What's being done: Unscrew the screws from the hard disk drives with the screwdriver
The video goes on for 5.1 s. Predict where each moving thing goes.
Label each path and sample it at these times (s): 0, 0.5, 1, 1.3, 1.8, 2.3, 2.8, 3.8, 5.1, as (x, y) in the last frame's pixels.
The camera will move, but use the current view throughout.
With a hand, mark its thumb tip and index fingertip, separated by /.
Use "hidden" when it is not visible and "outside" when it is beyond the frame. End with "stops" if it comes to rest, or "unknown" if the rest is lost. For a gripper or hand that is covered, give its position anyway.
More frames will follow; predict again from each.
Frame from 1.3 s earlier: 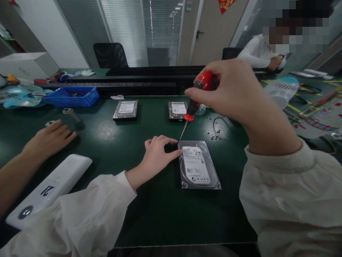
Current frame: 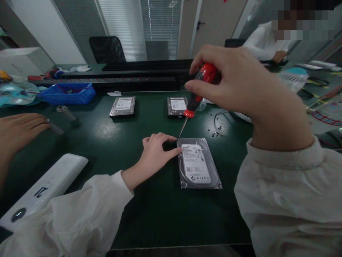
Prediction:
red and black screwdriver: (193, 101) (192, 100) (193, 103) (188, 105) stops
right hand: (184, 85)/(190, 79) (182, 79)/(192, 72) (185, 69)/(195, 81) (173, 75)/(179, 76) (182, 72)/(176, 77) (183, 70)/(175, 77) (176, 80)/(178, 78) (176, 79)/(176, 81) (173, 84)/(172, 75)

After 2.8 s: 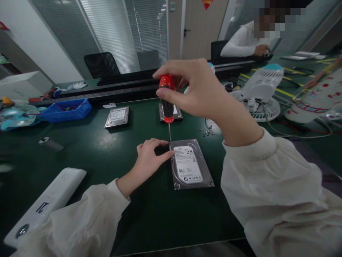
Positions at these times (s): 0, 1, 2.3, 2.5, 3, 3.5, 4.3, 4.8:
right hand: (155, 91)/(157, 89) (155, 90)/(156, 91) (150, 95)/(152, 87) (151, 86)/(156, 92) (155, 83)/(155, 91) (161, 82)/(155, 87) (166, 82)/(161, 89) (163, 90)/(157, 86)

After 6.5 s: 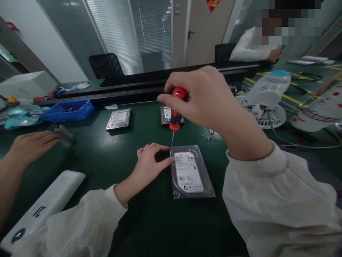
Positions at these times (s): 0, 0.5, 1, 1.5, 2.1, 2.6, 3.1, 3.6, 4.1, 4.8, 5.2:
right hand: (159, 93)/(163, 96) (170, 91)/(168, 94) (168, 94)/(169, 100) (159, 97)/(162, 91) (170, 97)/(165, 93) (170, 96)/(168, 96) (160, 102)/(170, 96) (163, 100)/(166, 97) (161, 104)/(162, 98) (163, 93)/(161, 95) (162, 97)/(161, 96)

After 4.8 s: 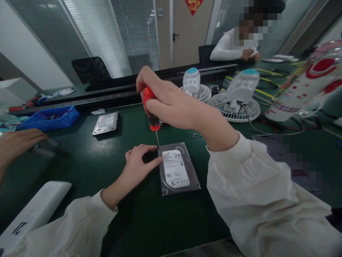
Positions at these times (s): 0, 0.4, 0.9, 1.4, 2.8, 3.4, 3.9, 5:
red and black screwdriver: (153, 119) (153, 119) (154, 121) (156, 118) (153, 122) (153, 120) (154, 121) (195, 91)
left hand: (159, 157)/(157, 150) (159, 156)/(157, 150) (159, 157)/(157, 150) (159, 157)/(157, 150) (159, 157)/(157, 150) (158, 157)/(156, 150) (159, 157)/(157, 150) (158, 145)/(157, 149)
right hand: (139, 96)/(138, 97) (139, 99)/(138, 98) (132, 99)/(142, 101) (138, 94)/(148, 99) (139, 108)/(141, 107) (137, 104)/(144, 104) (134, 107)/(144, 104) (183, 54)/(206, 58)

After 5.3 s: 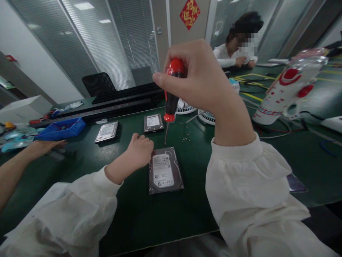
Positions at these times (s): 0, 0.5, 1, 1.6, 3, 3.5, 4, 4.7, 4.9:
red and black screwdriver: (172, 104) (175, 101) (175, 104) (189, 159) (189, 172) stops
silver hard drive with rounded white label: (165, 170) (165, 170) (165, 170) (165, 170) (165, 170) (165, 170) (164, 169) (145, 155) (131, 140)
left hand: (149, 150)/(150, 153) (146, 149)/(148, 155) (148, 149)/(148, 154) (147, 148)/(147, 153) (148, 149)/(148, 153) (139, 163)/(145, 157) (154, 179)/(154, 164) (127, 162)/(126, 150) (129, 155)/(120, 135)
right hand: (155, 79)/(169, 84) (161, 80)/(176, 81) (172, 101)/(175, 95) (192, 164)/(188, 162) (193, 195)/(187, 186) (167, 192)/(169, 162) (167, 188)/(165, 162) (150, 161)/(152, 144) (128, 137)/(135, 133)

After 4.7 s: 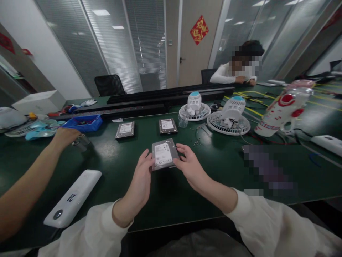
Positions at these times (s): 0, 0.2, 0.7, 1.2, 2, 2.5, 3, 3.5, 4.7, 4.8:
red and black screwdriver: (212, 168) (212, 168) (212, 168) (212, 168) (212, 168) (212, 168) (193, 169) (203, 166) (222, 151) (225, 148)
silver hard drive with rounded white label: (165, 153) (151, 140) (147, 137) (147, 133) (149, 127) stops
dark hard drive with white label: (126, 130) (126, 130) (126, 130) (126, 130) (126, 130) (126, 130) (127, 151) (156, 170) (184, 170) (183, 170)
left hand: (155, 157)/(148, 148) (152, 152)/(142, 134) (146, 149)/(141, 132) (145, 143)/(139, 128) (134, 137)/(107, 128) (133, 138)/(106, 129) (133, 162)/(101, 147) (159, 189)/(131, 165) (181, 189)/(170, 162) (177, 189)/(170, 161)
right hand: (171, 158)/(172, 144) (152, 137)/(155, 134) unknown

